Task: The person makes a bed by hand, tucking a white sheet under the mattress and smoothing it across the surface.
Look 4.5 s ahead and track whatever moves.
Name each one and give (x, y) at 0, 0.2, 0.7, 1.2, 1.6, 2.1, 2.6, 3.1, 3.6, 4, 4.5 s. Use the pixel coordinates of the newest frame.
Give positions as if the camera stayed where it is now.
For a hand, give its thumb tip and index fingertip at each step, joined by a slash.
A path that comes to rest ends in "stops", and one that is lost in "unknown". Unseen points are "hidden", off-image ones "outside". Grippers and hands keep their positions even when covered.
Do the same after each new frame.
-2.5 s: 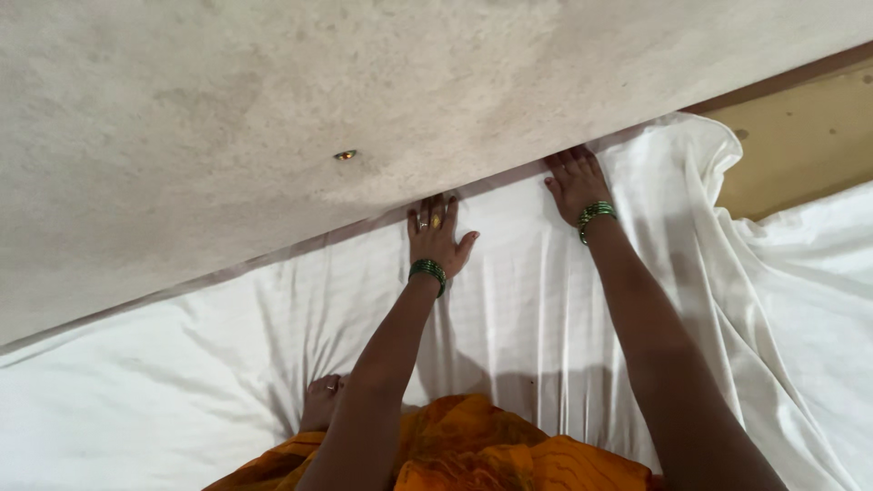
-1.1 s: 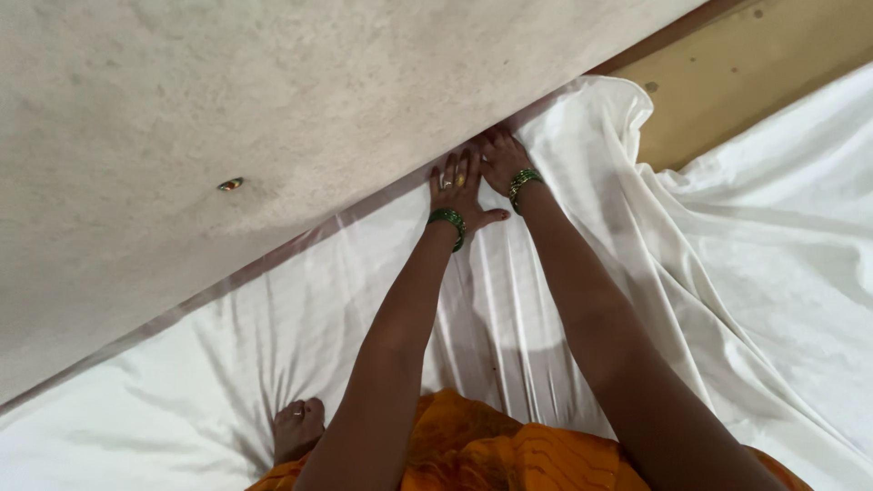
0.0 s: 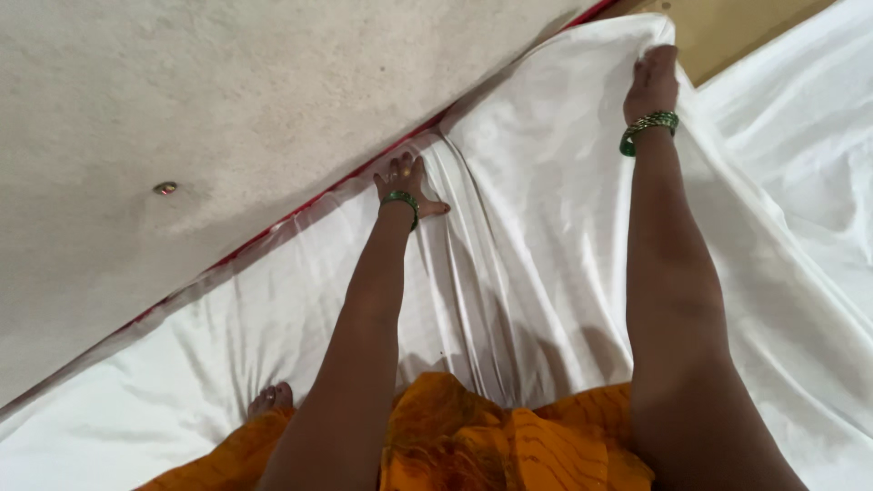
white bed sheet: (525, 259) (524, 258) (512, 267) (489, 266) (496, 264) (608, 267) (623, 282) (637, 258) (635, 229) (628, 230) (586, 268)
left hand: (445, 212)/(417, 155) (442, 211)/(413, 155) (439, 209)/(413, 151) (436, 224)/(413, 155) (444, 243)/(401, 173) (444, 237)/(402, 199) (445, 237)/(403, 195) (443, 237)/(405, 195) (440, 233)/(403, 191) (443, 225)/(404, 184) (420, 219)/(404, 177)
right hand: (637, 64)/(651, 42) (582, 95)/(606, 73) (499, 161)/(531, 139) (522, 162)/(526, 151) (524, 146)/(530, 142) (521, 141)/(525, 134) (534, 146)/(540, 144) (553, 86)/(566, 86) (571, 56)/(576, 58) (538, 80)/(560, 42) (423, 194)/(425, 164)

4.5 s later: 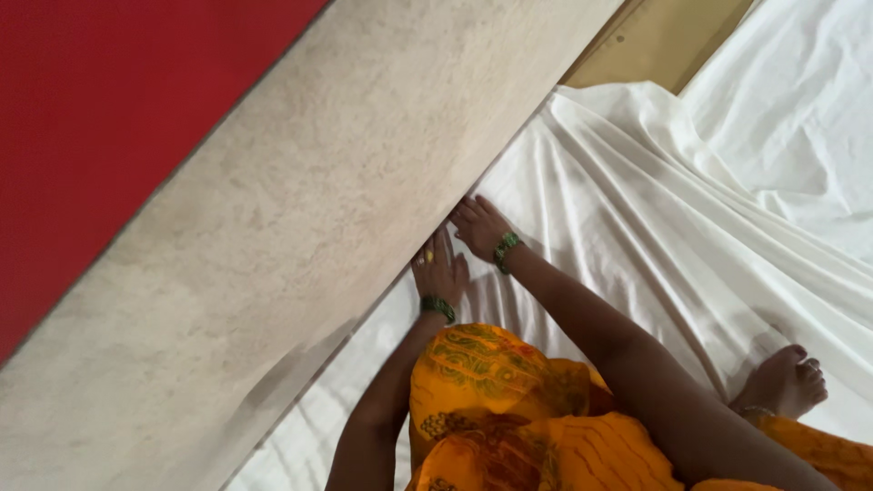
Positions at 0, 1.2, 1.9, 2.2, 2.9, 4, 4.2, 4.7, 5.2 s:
white bed sheet: (621, 252) (615, 262) (629, 247) (629, 253) (643, 243) (589, 279) (593, 278) (589, 261) (582, 262)
left hand: (463, 257)/(438, 226) (461, 263)/(440, 234) (485, 238)/(460, 206) (486, 233)/(463, 196) (507, 218)/(483, 176) (518, 233)/(471, 188) (521, 232)/(472, 191) stops
right hand: (456, 237)/(450, 212) (444, 244)/(440, 230) (474, 203)/(463, 192) (472, 209)/(466, 191) (498, 189)/(495, 163) (611, 160)/(650, 128) (606, 174)/(635, 153) (630, 119)/(644, 117) (609, 144)/(633, 124)

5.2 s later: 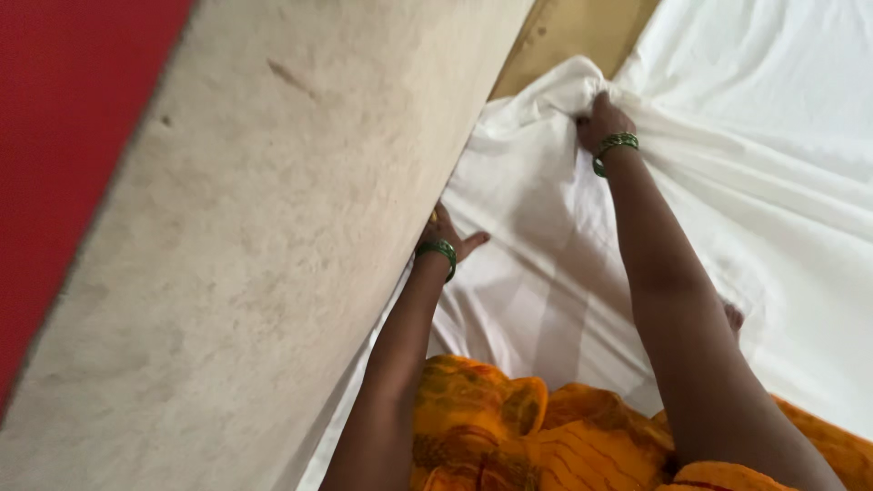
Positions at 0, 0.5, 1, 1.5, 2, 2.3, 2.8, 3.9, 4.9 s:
white bed sheet: (552, 259) (560, 248) (569, 261) (586, 269) (575, 280) (574, 275) (573, 264) (566, 278) (557, 276)
left hand: (490, 240)/(431, 196) (496, 240)/(444, 190) (502, 258)/(447, 193) (502, 259)/(449, 203) (507, 219)/(450, 214) (509, 231)/(448, 209) (510, 231)/(446, 209) (514, 229)/(448, 208) (511, 203)/(473, 176)
right hand: (574, 123)/(600, 97) (568, 108)/(587, 78) (576, 130)/(584, 107) (579, 150)/(587, 149) (569, 190)/(568, 180) (545, 158)/(558, 172) (546, 95)/(551, 88) (494, 189)/(483, 175) (486, 192)/(470, 173)

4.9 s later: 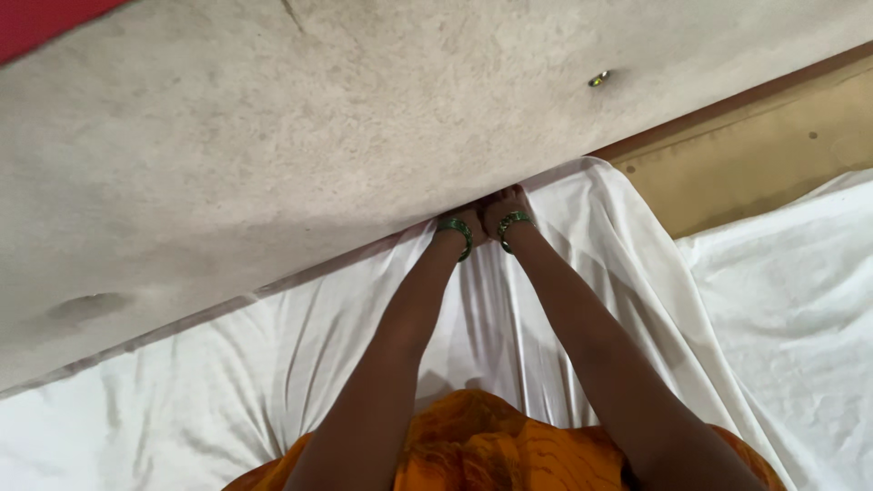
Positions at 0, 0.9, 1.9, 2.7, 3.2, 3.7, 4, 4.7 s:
white bed sheet: (498, 321) (504, 314) (533, 311) (537, 322) (537, 324) (541, 311) stops
left hand: (496, 238)/(480, 198) (499, 244)/(485, 192) (521, 243)/(494, 182) (520, 250)/(496, 184) (520, 248)/(497, 182) (518, 245)/(496, 179) (518, 245)/(494, 182) (515, 248)/(489, 185)
right hand: (482, 217)/(480, 195) (503, 200)/(504, 185) (623, 179)/(623, 179) (594, 237)/(592, 234) (580, 240)/(570, 233) (645, 160)/(660, 154) (636, 148)/(640, 139) (603, 170)/(636, 137)

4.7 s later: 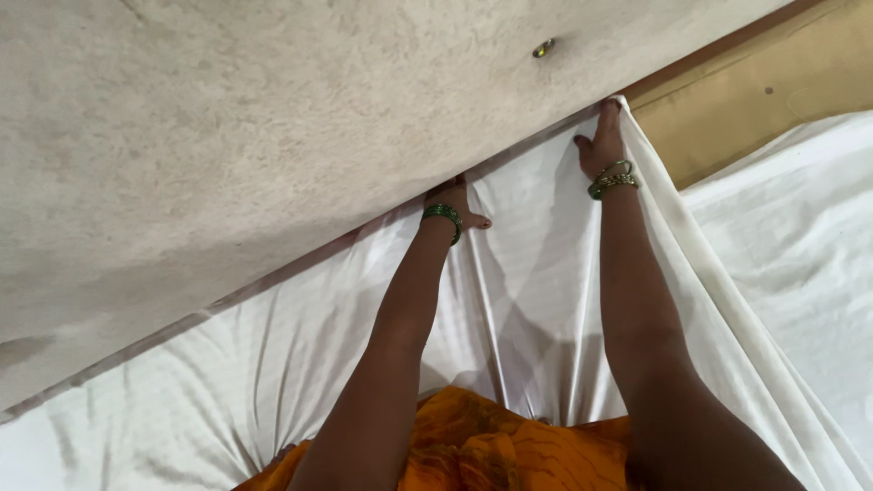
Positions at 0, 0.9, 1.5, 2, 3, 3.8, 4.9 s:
white bed sheet: (518, 293) (518, 297) (515, 293) (507, 293) (499, 289) (494, 287) (504, 282)
left hand: (490, 229)/(457, 165) (489, 228)/(455, 163) (509, 215)/(477, 162) (519, 213)/(495, 151) (503, 197)/(491, 150) (494, 199)/(489, 146) (498, 200)/(489, 135)
right hand: (577, 136)/(608, 97) (522, 179)/(522, 152) (507, 165)/(513, 140) (502, 162)/(508, 136) (498, 157)/(498, 138) (488, 153)/(487, 138) (539, 140)/(535, 131)

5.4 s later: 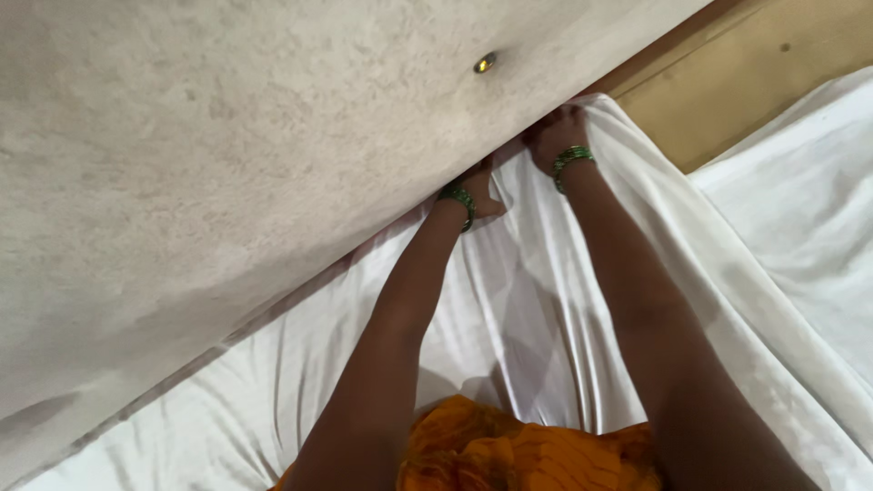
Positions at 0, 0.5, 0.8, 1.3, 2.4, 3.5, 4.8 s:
white bed sheet: (511, 300) (511, 299) (517, 303) (548, 301) (575, 267) (543, 269) (561, 283)
left hand: (501, 213)/(489, 146) (529, 205)/(513, 133) (534, 211)/(515, 132) (525, 224)/(503, 141) (514, 224)/(487, 151) (516, 210)/(479, 146) (534, 207)/(509, 135)
right hand: (526, 141)/(528, 130) (518, 142)/(526, 122) (522, 146)/(525, 120) (623, 140)/(623, 138) (773, 41)/(785, 21) (579, 79)/(607, 53) (540, 149)/(536, 128)

